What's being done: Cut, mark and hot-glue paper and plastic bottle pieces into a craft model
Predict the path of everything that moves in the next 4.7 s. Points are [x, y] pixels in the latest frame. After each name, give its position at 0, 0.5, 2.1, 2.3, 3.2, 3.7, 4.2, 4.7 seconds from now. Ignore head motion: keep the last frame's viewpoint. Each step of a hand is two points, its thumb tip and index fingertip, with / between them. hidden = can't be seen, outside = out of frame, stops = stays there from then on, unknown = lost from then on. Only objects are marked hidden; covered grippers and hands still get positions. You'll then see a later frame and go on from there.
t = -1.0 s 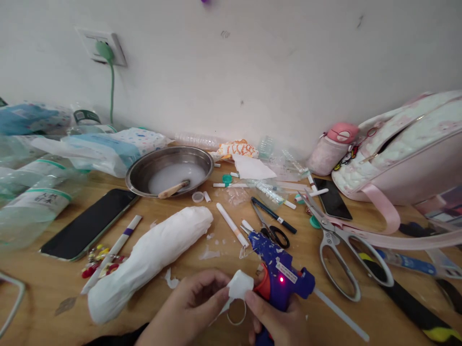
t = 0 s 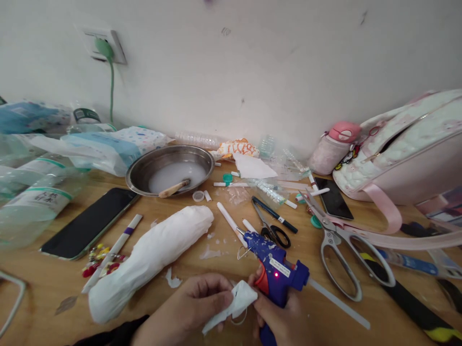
blue hot glue gun: [275, 265] [273, 268] [271, 271] [298, 267] [290, 263] [288, 266] [274, 275] [268, 272]
folded white paper piece: [237, 300] [235, 298] [231, 290] [219, 263] [221, 270] [227, 281] [235, 294] [232, 305]
left hand: [240, 297]/[234, 307] [242, 291]/[229, 298] [238, 285]/[221, 289] [224, 261]/[214, 262] [223, 267]/[220, 266] [227, 276]/[224, 279] [236, 286]/[223, 290] [242, 293]/[244, 304]
right hand: [247, 283]/[248, 282] [246, 289]/[251, 282] [251, 282]/[254, 283] [270, 272]/[270, 272] [264, 278]/[263, 279] [261, 277]/[262, 281] [242, 295]/[249, 292] [240, 293]/[245, 288]

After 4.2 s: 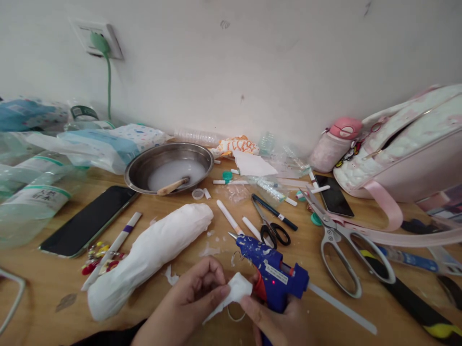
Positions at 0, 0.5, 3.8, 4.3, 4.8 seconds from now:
folded white paper piece: [235, 291] [232, 303] [219, 261] [215, 258] [220, 264]
left hand: [235, 284]/[222, 288] [242, 291]/[243, 301] [221, 260]/[218, 268] [218, 253]/[215, 264] [225, 261]/[221, 270]

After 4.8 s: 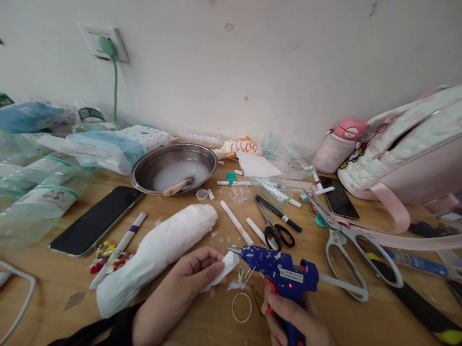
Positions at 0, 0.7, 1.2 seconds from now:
blue hot glue gun: [284, 272] [279, 270] [287, 262]
folded white paper piece: [226, 265] [221, 257] [237, 278]
left hand: [231, 262]/[226, 271] [222, 253]/[220, 261] [224, 282]/[234, 281]
right hand: [271, 288]/[267, 299] [265, 287]/[265, 302] [268, 274]/[263, 282]

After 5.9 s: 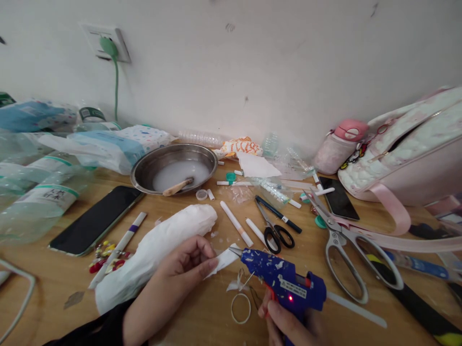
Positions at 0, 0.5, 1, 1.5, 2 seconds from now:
blue hot glue gun: hidden hidden [286, 273] [281, 264] [279, 267]
folded white paper piece: [225, 259] [226, 259] [232, 274] [230, 272] [229, 272]
left hand: [219, 256]/[212, 263] [220, 258]/[213, 265] [222, 272]/[228, 281] [223, 282]/[217, 298] [220, 285]/[216, 299]

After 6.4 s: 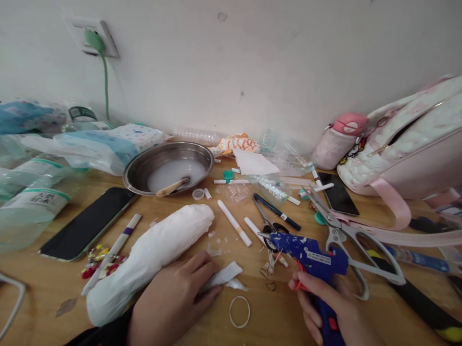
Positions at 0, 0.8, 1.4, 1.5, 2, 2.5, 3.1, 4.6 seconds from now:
blue hot glue gun: [314, 258] [315, 256] [284, 271] [283, 269] [286, 270] [290, 275] [281, 277] [288, 279]
folded white paper piece: [226, 275] [224, 263] [243, 297] [244, 299] [245, 308] [240, 296] [242, 299] [244, 302]
left hand: [216, 284]/[219, 280] [213, 272]/[213, 279] [229, 301]/[224, 323] [231, 301]/[224, 324] [235, 303]/[224, 327] [237, 302]/[226, 317] [240, 305]/[229, 322] [242, 310]/[230, 319]
right hand: [296, 266]/[293, 285] [297, 265]/[292, 280] [254, 293]/[265, 283] [255, 290]/[264, 279] [258, 297]/[260, 289] [261, 292]/[262, 284] [256, 291]/[255, 288] [257, 291]/[258, 291]

